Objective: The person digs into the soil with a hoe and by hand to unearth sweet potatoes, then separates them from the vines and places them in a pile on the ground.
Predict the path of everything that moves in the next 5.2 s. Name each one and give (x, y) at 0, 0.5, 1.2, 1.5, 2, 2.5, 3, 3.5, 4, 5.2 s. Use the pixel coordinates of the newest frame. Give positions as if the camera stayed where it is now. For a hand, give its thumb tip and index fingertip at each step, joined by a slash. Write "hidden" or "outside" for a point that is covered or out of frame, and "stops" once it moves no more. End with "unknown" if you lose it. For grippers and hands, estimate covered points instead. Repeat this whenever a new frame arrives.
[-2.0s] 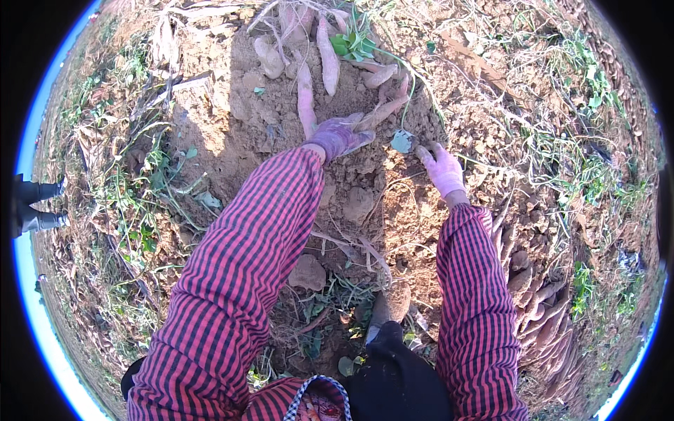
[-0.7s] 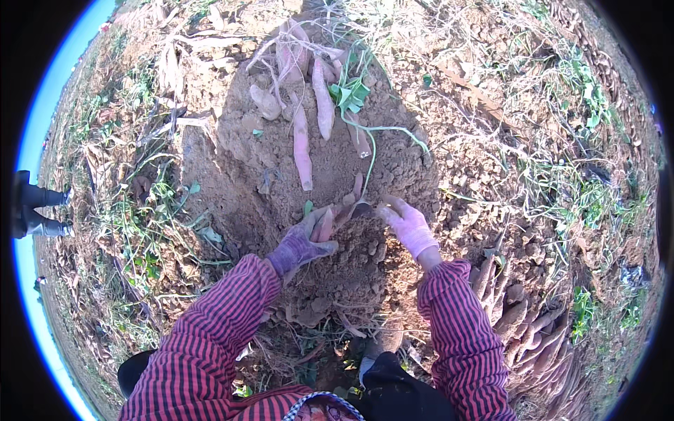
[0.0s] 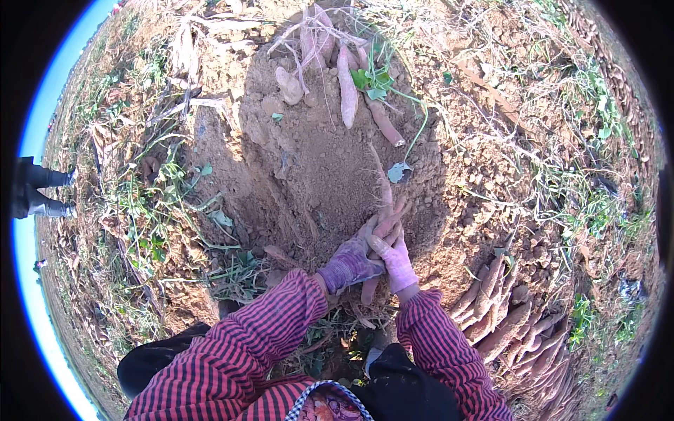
sweet potato cluster on a stem: (316, 40) (316, 40) (316, 40) (316, 40) (316, 40) (322, 50) (286, 155) (269, 225) (276, 215) (312, 216)
bunch of small sweet potatoes: (388, 223) (489, 269) (474, 274) hidden hidden hidden hidden hidden hidden hidden
long pink sweet potato: (384, 197) (489, 256) (464, 264) hidden hidden hidden hidden hidden hidden hidden
pale thick sweet potato: (289, 85) (251, 93) (486, 279) stops
brown sweet potato with a cut end: (384, 121) (384, 121) (384, 121) (384, 121) (384, 121) (384, 121) (356, 98) (389, 120) (464, 232) hidden
large pink sweet potato: hidden hidden hidden hidden hidden hidden (280, 126) (266, 190) (291, 155) (453, 205)
left hand: (388, 269)/(379, 215) (297, 104)/(285, 87) (356, 246)/(356, 222) (305, 283)/(310, 254) (293, 278)/(297, 263) (332, 28)/(321, 12) (250, 210)/(261, 195) (251, 238)/(242, 219) (284, 206)/(276, 175) (318, 236)/(312, 201)
right hand: (374, 237)/(393, 215) (474, 271)/(503, 258) (483, 269)/(516, 258) (471, 302)/(490, 291) (401, 318)/(417, 298) (387, 217)/(409, 193) (340, 128)/(344, 105) (383, 140)/(409, 130) (417, 225)/(451, 218) (315, 189)/(329, 169)

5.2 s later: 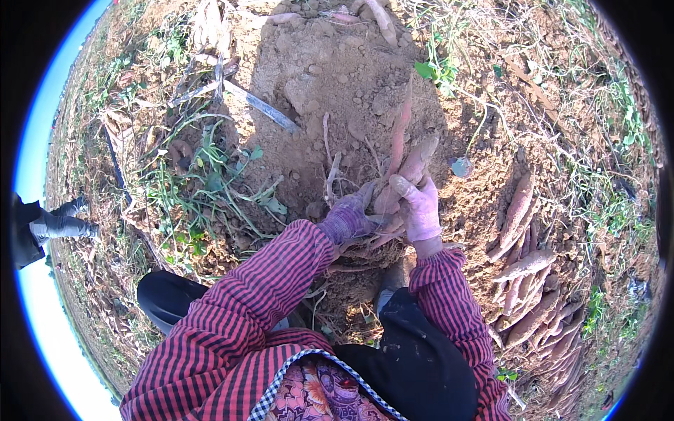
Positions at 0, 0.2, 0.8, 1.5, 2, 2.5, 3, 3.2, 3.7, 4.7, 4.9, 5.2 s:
sweet potato cluster on a stem: (381, 205) (387, 213) (361, 224) (399, 213) (376, 205) (397, 177) (390, 174) (370, 208) (122, 199) (340, 163) (341, 163) (335, 160)
tapered sweet potato: (414, 168) (433, 163) (506, 198) stops
short slim sweet potato: hidden hidden (400, 205) (452, 196) (391, 229) (487, 198) stops
pair of plump sweet potatoes: hidden hidden hidden hidden hidden hidden hidden hidden (462, 240) (513, 231) stops
left hand: (386, 225)/(375, 188) (406, 230)/(392, 212) (368, 225)/(370, 228) (401, 241)/(396, 218) (400, 170)/(414, 157) (420, 162)/(421, 166) (402, 182)/(400, 184) (357, 204)/(353, 191) (119, 202)/(127, 196) (331, 127)/(343, 135) (319, 127)/(340, 133) (354, 163)/(354, 162)
right hand: (398, 181)/(404, 160) (409, 171)/(428, 150) (431, 213)/(437, 202) (429, 203)/(432, 172) (376, 207)/(375, 174) (400, 220)/(429, 182) (385, 232)/(392, 196) (379, 236)/(368, 205) (488, 211)/(489, 189) (451, 181)/(463, 162) (351, 197)/(366, 158) (350, 198)/(357, 166)

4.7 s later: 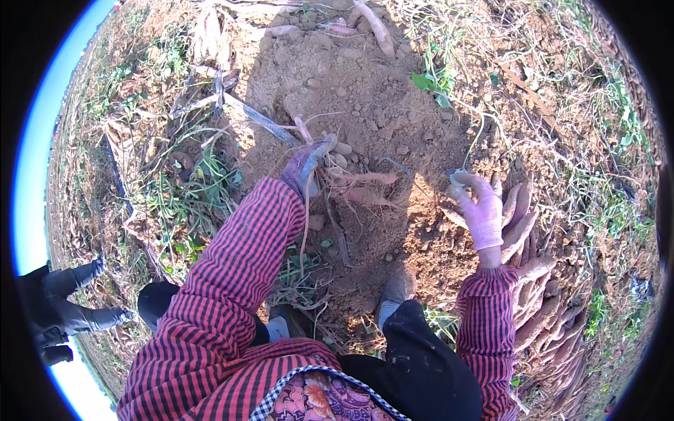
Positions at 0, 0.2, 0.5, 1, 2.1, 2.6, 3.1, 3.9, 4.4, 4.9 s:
sweet potato cluster on a stem: (339, 177) (340, 177) (335, 173) (124, 239) hidden hidden hidden hidden hidden hidden
long slender sweet potato: (378, 29) (378, 29) (378, 29) (378, 29) (378, 29) (378, 29) (368, 62) (363, 117) (353, 115) (413, 121)
pointed reddish sweet potato: hidden hidden hidden hidden (354, 11) (354, 11) (328, 46) (356, 69) (330, 94) (397, 91)
small pink sweet potato: hidden hidden hidden (341, 29) (341, 29) (341, 29) (335, 31) (386, 105) (365, 106) (431, 118)
left hand: (330, 141)/(342, 149) (319, 142)/(339, 148) (353, 177)/(353, 176) (139, 246)/(130, 238) (336, 158)/(328, 155) (259, 122)/(240, 115) (262, 126)/(243, 118) (267, 107)/(247, 100) (343, 112)/(324, 100) (385, 71)/(377, 64)
right hand: (449, 192)/(461, 173) (350, 210)/(365, 171) (350, 211)/(356, 179) (497, 210)/(505, 190) (362, 177)/(371, 156) (392, 36)/(410, 31) (320, 79)/(320, 69) (390, 89)/(416, 77) (357, 132)/(396, 102) (418, 127)/(449, 114)

